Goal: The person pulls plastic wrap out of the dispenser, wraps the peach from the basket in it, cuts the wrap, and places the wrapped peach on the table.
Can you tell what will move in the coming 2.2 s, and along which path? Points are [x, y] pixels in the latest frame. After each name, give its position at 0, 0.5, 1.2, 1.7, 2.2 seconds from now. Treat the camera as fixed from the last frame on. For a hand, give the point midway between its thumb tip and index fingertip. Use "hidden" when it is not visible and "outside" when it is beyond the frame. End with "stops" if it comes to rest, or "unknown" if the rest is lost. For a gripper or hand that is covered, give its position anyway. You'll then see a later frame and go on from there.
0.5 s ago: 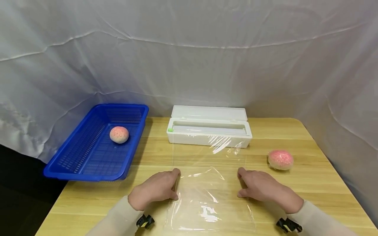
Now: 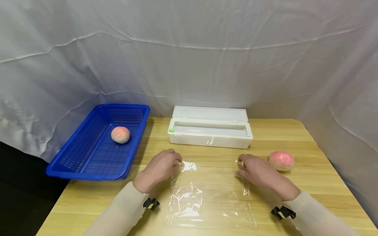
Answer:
left hand: [181, 165] [183, 165] [176, 157] [148, 132] [126, 123]

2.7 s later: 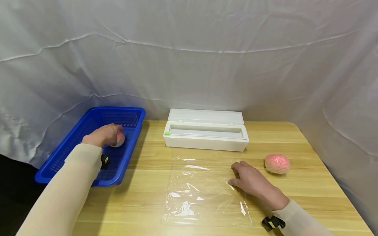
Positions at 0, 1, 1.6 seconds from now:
pink and cream peach: hidden [116, 138] [118, 123]

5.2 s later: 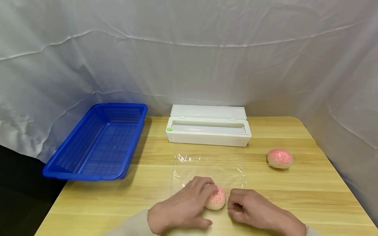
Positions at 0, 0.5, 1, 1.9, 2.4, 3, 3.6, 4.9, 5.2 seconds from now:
clear plastic wrap sheet: [209, 174] [210, 170] [209, 167] [213, 168] [210, 165] [207, 163] [207, 160] [208, 154] [207, 153]
pink and cream peach: [214, 197] [212, 190] [210, 184] [209, 181] [209, 180] [209, 171] [209, 167] [209, 162] [208, 158]
left hand: [213, 206] [218, 189] [216, 177] [214, 173] [210, 168] [184, 163] [174, 147] [211, 161] [212, 157]
right hand: [232, 211] [231, 197] [230, 185] [218, 180] [212, 181] [211, 171] [211, 167] [215, 155] [214, 155]

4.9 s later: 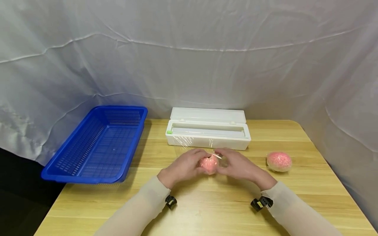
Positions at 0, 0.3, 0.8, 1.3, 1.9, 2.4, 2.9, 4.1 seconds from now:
clear plastic wrap sheet: [208, 157] [207, 156] [207, 155] [208, 154] [207, 150] [206, 150] [203, 151] [189, 153]
pink and cream peach: [209, 165] [207, 161] [207, 159] [208, 156] [207, 152] [207, 152] [207, 151] [206, 155]
left hand: [211, 163] [212, 160] [211, 157] [209, 156] [208, 151] [200, 149] [181, 150] [175, 130]
right hand: [215, 158] [214, 157] [211, 161] [209, 156] [211, 151] [210, 153] [210, 152] [198, 141]

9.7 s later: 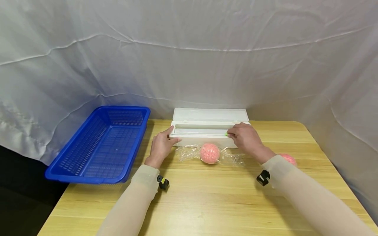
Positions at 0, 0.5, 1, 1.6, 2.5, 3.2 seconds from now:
small green cutter slider: hidden [230, 134] [232, 134] [235, 135] [246, 135] [251, 135]

